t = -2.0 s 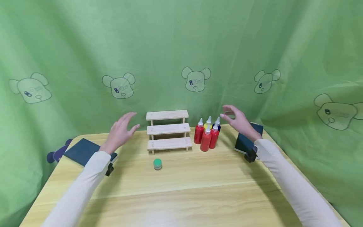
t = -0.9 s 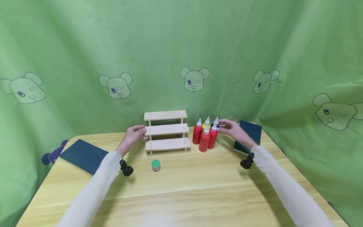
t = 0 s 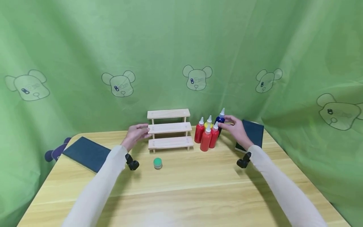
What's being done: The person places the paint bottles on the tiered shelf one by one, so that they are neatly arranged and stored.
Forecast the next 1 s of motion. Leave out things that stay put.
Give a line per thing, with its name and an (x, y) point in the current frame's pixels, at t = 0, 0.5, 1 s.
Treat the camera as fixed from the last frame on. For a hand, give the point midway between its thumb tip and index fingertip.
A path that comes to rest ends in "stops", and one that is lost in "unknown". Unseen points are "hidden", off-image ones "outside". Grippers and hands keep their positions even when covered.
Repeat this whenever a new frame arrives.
dark blue paint bottle: (220, 122) (228, 108) (209, 95)
right hand: (229, 120) (238, 103) (219, 90)

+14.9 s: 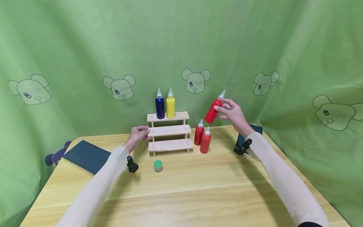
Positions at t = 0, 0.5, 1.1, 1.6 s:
red paint bottle: (213, 110) (204, 106) (191, 102) (183, 106)
right hand: (225, 104) (214, 99) (201, 96) (192, 101)

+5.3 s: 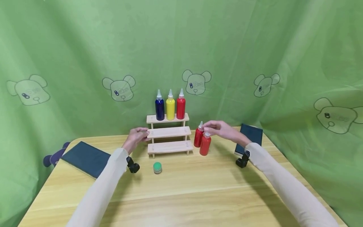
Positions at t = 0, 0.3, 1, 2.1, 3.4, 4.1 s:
orange-red paint bottle: (205, 144) (205, 144) (205, 144) (203, 124) (172, 123) (166, 122)
right hand: (212, 129) (212, 139) (213, 141) (212, 116) (182, 117) (175, 116)

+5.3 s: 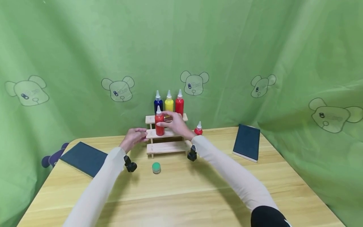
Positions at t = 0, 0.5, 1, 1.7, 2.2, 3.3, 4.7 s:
right hand: (168, 119) (168, 118) (168, 119) (191, 116) (209, 115) (206, 131) (208, 133)

